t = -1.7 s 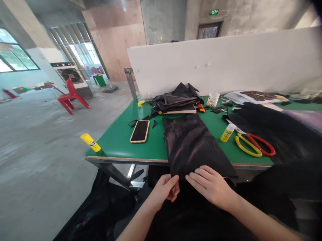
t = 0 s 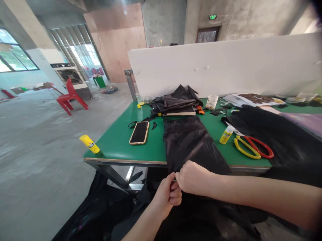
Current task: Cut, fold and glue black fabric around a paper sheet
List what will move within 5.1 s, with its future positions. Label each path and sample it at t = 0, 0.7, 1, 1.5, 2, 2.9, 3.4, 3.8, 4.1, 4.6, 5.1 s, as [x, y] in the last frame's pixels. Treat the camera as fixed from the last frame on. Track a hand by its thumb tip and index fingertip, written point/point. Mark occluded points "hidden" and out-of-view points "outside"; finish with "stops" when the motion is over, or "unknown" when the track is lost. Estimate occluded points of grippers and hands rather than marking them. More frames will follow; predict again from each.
printed paper booklet: hidden [181, 179] [179, 181] [180, 180] [176, 181] [186, 180] [191, 179] [195, 181] [200, 183] [200, 184] [194, 184]
left hand: [175, 172]/[171, 188] [170, 170]/[168, 188] [161, 170]/[170, 192] [163, 168]/[170, 187] [170, 172]/[167, 183] [167, 172]/[171, 188] [167, 167]/[165, 184] [169, 170]/[167, 188] [172, 175]/[172, 195] [169, 177]/[175, 196] [161, 173]/[174, 183]
right hand: [184, 179]/[185, 180] [197, 173]/[197, 177] [193, 180]/[195, 177] [189, 191]/[196, 181] [183, 178]/[174, 165] [180, 182]/[171, 169] [180, 214]/[167, 204] [180, 206]/[183, 211] [185, 175]/[189, 195] [184, 177]/[187, 196] [186, 207]/[194, 221]

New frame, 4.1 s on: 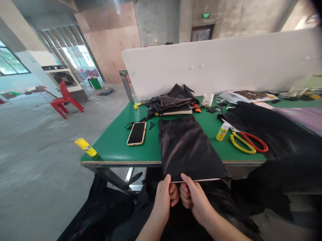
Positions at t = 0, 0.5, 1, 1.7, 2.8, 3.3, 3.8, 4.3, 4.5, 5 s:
black fabric cover: [189, 149] [188, 149] [188, 150] [186, 147] [228, 167] [220, 165] hidden hidden hidden [181, 139]
printed paper booklet: [197, 180] [197, 181] [191, 181] [207, 181] [195, 149] [188, 147] [182, 145] [180, 151] [181, 151] [203, 166]
left hand: [169, 174]/[171, 193] [167, 176]/[173, 194] [159, 173]/[173, 182] [165, 176]/[171, 173] [171, 167]/[175, 172] [154, 168]/[155, 175] [143, 168]/[144, 176] [139, 170]/[142, 177] [142, 172]/[144, 180] [168, 168]/[167, 172]
right hand: [183, 173]/[188, 192] [181, 175]/[186, 193] [184, 204]/[192, 218] [170, 179]/[168, 177] [227, 128]/[228, 131] [238, 129]/[239, 134] [237, 135]/[237, 139] [239, 150]/[241, 155] [235, 146]/[236, 150] [170, 171]/[169, 172]

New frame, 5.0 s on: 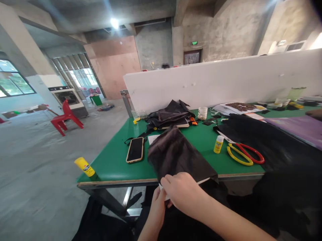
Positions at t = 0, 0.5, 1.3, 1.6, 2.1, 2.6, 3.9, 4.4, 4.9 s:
black fabric cover: [179, 154] [176, 158] [176, 160] [179, 159] [181, 158] [184, 166] [182, 157] [182, 157] [182, 155]
printed paper booklet: [201, 181] [198, 184] [182, 192] [178, 193] [170, 194] stops
left hand: [168, 185]/[167, 191] [158, 189]/[162, 190] [168, 193]/[167, 198] [170, 193]/[170, 196] [155, 188]/[158, 185] [152, 164]/[154, 158] [148, 160]/[153, 156] [145, 166]/[150, 161] [155, 161]/[156, 158]
right hand: [169, 189]/[168, 190] [163, 208]/[163, 199] [200, 186]/[188, 180] [205, 189]/[192, 182] [198, 194]/[188, 180] [176, 150]/[173, 144] [174, 196]/[166, 184] [176, 187]/[166, 183] [178, 185]/[168, 179]

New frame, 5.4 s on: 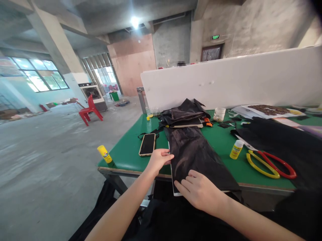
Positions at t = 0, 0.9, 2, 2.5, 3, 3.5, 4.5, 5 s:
black fabric cover: [197, 157] [194, 166] [195, 166] [194, 164] [193, 166] [193, 166] [197, 163] [196, 165]
left hand: [176, 155]/[171, 151] [175, 148]/[174, 147] [171, 133]/[171, 134] [169, 132]/[170, 132] stops
right hand: [183, 189]/[177, 186] [172, 146]/[171, 138] [175, 147]/[172, 139] [172, 132]/[171, 129] [167, 131]/[167, 130] [167, 129]/[168, 128] [189, 129]/[190, 127] [186, 130]/[189, 128]

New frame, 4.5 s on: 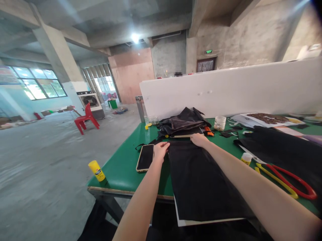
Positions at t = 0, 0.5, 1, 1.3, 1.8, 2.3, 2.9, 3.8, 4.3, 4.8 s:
black fabric cover: [201, 179] [201, 182] [200, 181] [199, 184] [199, 184] [197, 185] [204, 186] stops
right hand: [190, 140]/[191, 138] [188, 140]/[190, 139] [173, 142]/[175, 140] [167, 143]/[169, 141] [165, 141]/[166, 140] [167, 139]/[168, 138] [183, 154]/[181, 154] [183, 154]/[182, 154] [181, 153]/[182, 152] [181, 152]/[182, 151]

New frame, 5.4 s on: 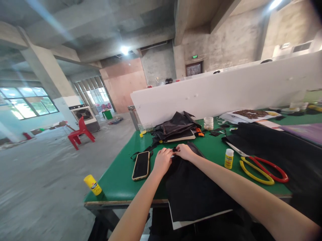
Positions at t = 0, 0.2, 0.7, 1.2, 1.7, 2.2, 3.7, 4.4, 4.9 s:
yellow glue stick, uncapped: [229, 159] [229, 159] [229, 159] [227, 158] [225, 157] [183, 141] [176, 146] [183, 138] [175, 147]
right hand: [174, 152]/[175, 151] [175, 153]/[175, 151] [176, 151]/[176, 149] [210, 142]/[212, 133] [223, 159]/[227, 151] [178, 140]/[182, 142] [172, 147]/[174, 148] [178, 142]/[179, 142] [174, 150]/[176, 149]

